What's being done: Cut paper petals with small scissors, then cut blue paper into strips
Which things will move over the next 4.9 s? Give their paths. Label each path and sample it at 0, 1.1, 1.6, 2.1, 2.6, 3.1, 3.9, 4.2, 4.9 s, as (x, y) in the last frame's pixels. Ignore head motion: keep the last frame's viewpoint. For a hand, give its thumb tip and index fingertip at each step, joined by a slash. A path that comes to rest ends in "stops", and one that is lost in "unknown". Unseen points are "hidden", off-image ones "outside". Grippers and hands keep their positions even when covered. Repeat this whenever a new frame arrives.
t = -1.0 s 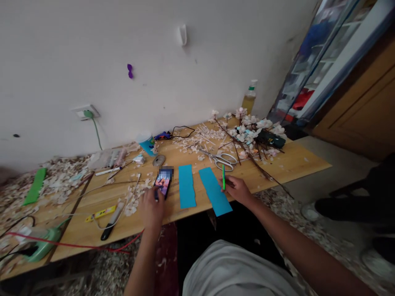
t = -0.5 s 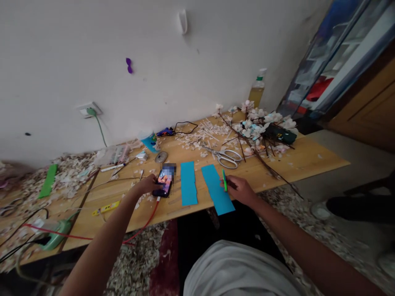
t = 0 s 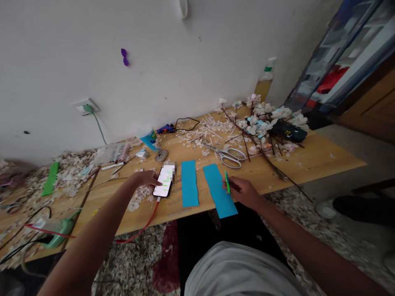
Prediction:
left hand: (161, 187)/(157, 184) (160, 191)/(160, 181) (164, 173)/(158, 179) (166, 177)/(159, 180) (166, 185)/(161, 182) (167, 186)/(161, 183) (166, 169)/(164, 172) stops

